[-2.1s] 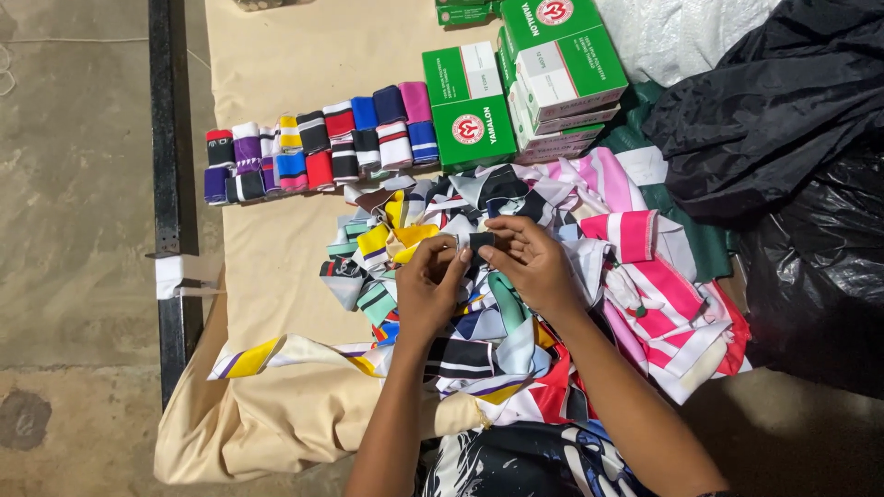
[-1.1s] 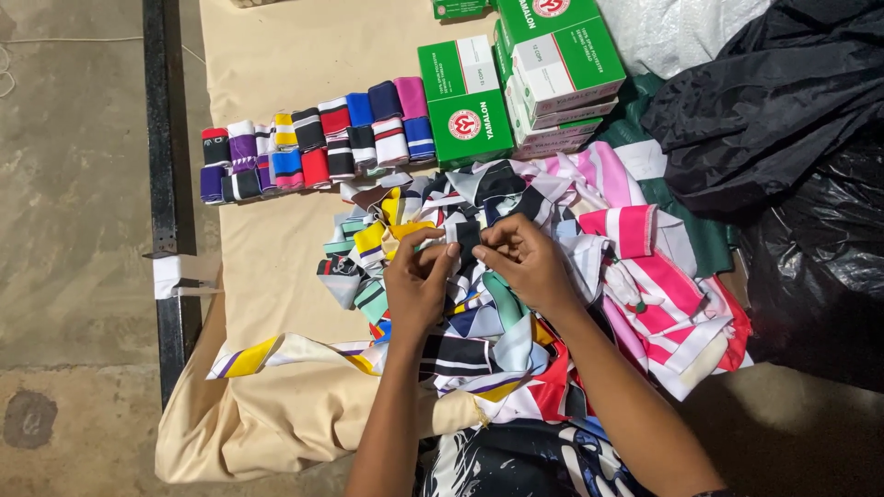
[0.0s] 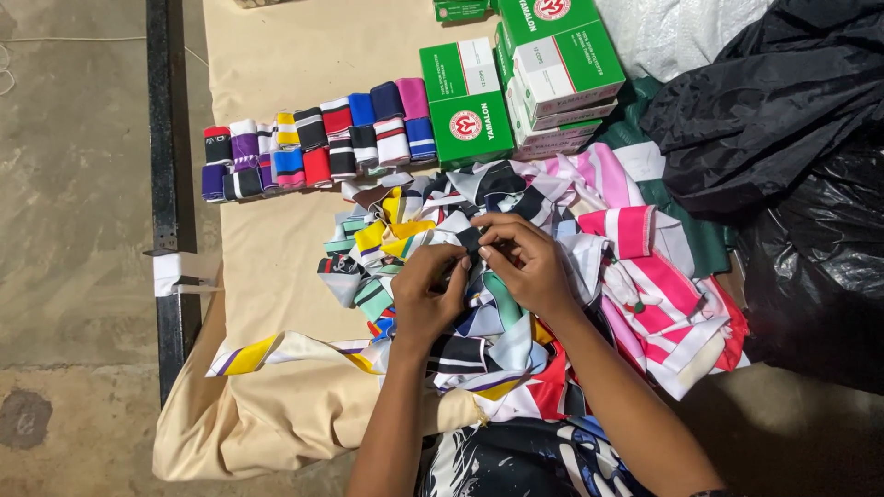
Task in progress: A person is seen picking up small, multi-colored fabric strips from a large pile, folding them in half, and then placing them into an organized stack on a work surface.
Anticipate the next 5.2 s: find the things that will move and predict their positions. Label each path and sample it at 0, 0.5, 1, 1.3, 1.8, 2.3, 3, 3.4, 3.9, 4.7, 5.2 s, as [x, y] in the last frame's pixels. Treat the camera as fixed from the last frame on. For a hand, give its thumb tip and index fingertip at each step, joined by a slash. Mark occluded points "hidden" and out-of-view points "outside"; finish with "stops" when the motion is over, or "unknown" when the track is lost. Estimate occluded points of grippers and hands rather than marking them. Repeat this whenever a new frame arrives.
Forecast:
black and white fabric strip: [468, 242] [471, 249] [473, 243] [473, 242] [473, 238] [472, 239] [473, 249] [481, 246] [499, 234] [467, 253] [484, 251]
left hand: [465, 258]/[466, 246] [471, 257]/[464, 241] [461, 252]/[460, 246] [464, 249]/[459, 240] [466, 248]/[460, 237] [468, 253]/[467, 242] [474, 257]/[472, 252] [483, 261]/[471, 247] [457, 256]/[462, 249] [450, 232]/[461, 199] [485, 269]/[475, 251]
right hand: [482, 245]/[477, 242] [485, 246]/[481, 239] [487, 249]/[490, 231] [488, 247]/[495, 235] [484, 242]/[478, 238] [481, 251]/[474, 237] [482, 245]/[470, 237] [496, 243]/[488, 230] [546, 217]/[540, 206] [522, 252]/[503, 249] [501, 244]/[492, 233]

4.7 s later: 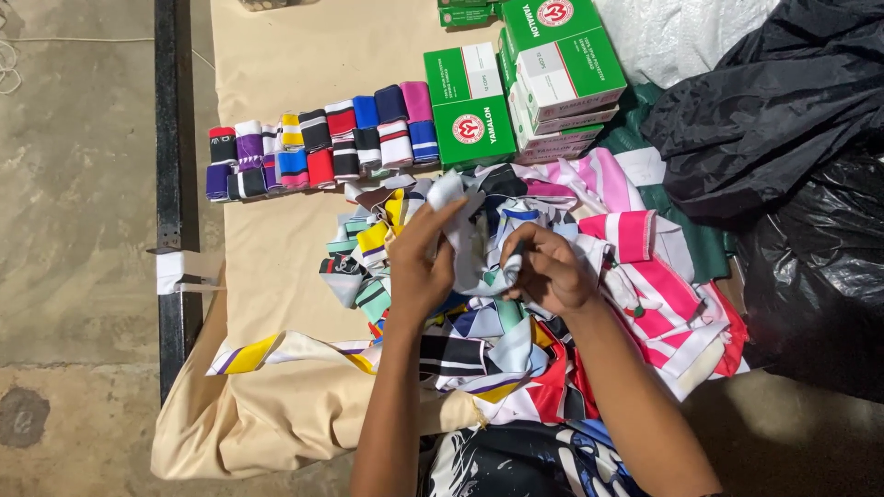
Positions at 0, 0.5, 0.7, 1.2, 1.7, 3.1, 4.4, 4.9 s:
left hand: [453, 234]/[464, 201] [487, 271]/[478, 253] [474, 265]/[473, 255] [471, 267]/[468, 250] [471, 260]/[468, 253] [472, 264]/[473, 254] [463, 261]/[464, 251] [458, 259]/[459, 247]
right hand: [523, 255]/[505, 251] [503, 247]/[494, 236] [496, 254]/[488, 242] [492, 251]/[486, 237] [493, 248]/[490, 239] [487, 255]/[481, 245] [483, 254]/[476, 234] [481, 256]/[475, 247]

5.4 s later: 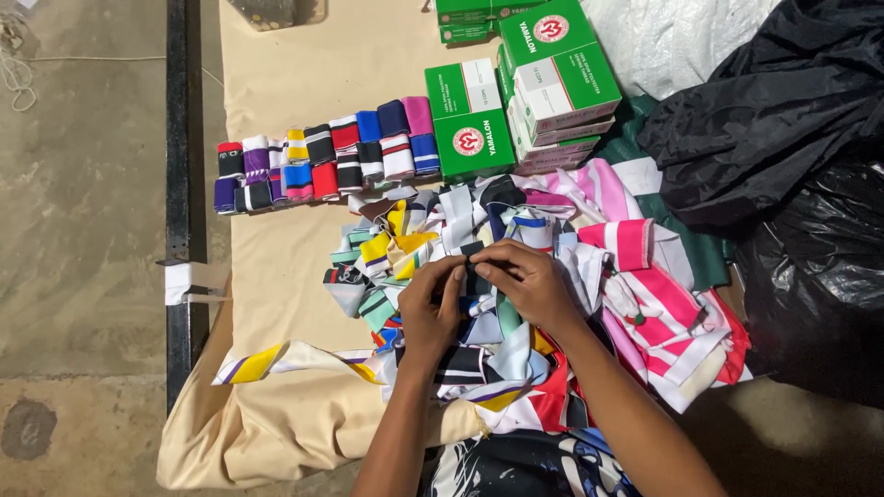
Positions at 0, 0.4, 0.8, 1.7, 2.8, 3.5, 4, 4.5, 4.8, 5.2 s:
left hand: [459, 268]/[462, 255] [470, 272]/[468, 256] [471, 273]/[469, 257] [470, 276]/[469, 261] [479, 274]/[479, 265] [462, 271]/[449, 256] [465, 270]/[455, 266] [471, 271]/[457, 263] [473, 272]/[465, 266] [466, 275]/[463, 272]

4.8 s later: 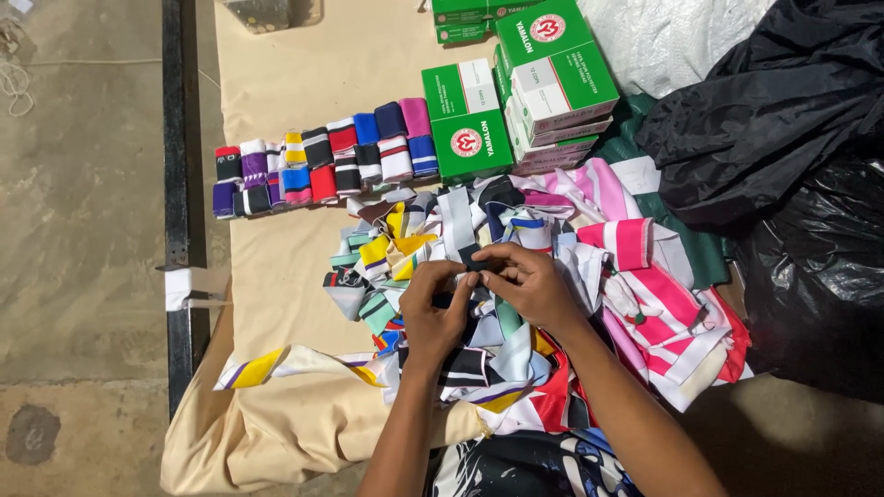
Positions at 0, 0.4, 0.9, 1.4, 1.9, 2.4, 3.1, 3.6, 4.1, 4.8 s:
left hand: [473, 271]/[465, 265] [465, 275]/[463, 272] [461, 269]/[462, 261] [481, 277]/[460, 231] [458, 268]/[464, 263] [452, 267]/[452, 254] [456, 268]/[452, 256] [468, 274]/[458, 260] [459, 271]/[461, 261] [465, 268]/[465, 255]
right hand: [481, 275]/[475, 257] [477, 272]/[469, 263] [483, 259]/[477, 240] [482, 262]/[477, 252] [481, 256]/[475, 244] [483, 265]/[491, 239] [482, 261]/[472, 249] [477, 269]/[470, 256] [478, 266]/[468, 259] [480, 267]/[479, 251]

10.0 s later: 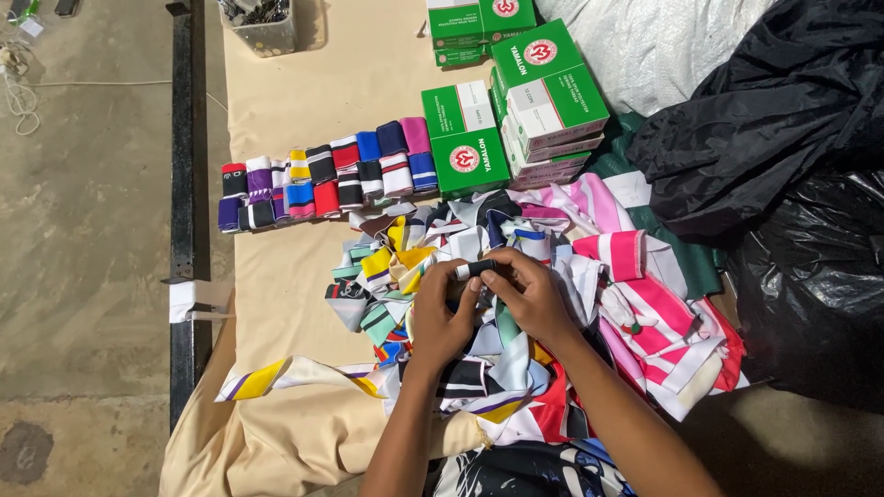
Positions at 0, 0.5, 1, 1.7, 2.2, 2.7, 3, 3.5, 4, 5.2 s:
left hand: [473, 280]/[468, 263] [474, 279]/[474, 267] [468, 272]/[475, 262] [472, 277]/[464, 249] [469, 269]/[468, 256] [462, 277]/[449, 247] [467, 277]/[468, 257] [471, 278]/[472, 261] [474, 281]/[470, 267] [479, 285]/[476, 263]
right hand: [487, 269]/[481, 263] [488, 274]/[482, 262] [489, 270]/[486, 260] [492, 267]/[489, 256] [484, 264]/[465, 241] [489, 269]/[493, 254] [485, 271]/[481, 257] [489, 268]/[486, 261] [487, 271]/[482, 262] [495, 265]/[489, 258]

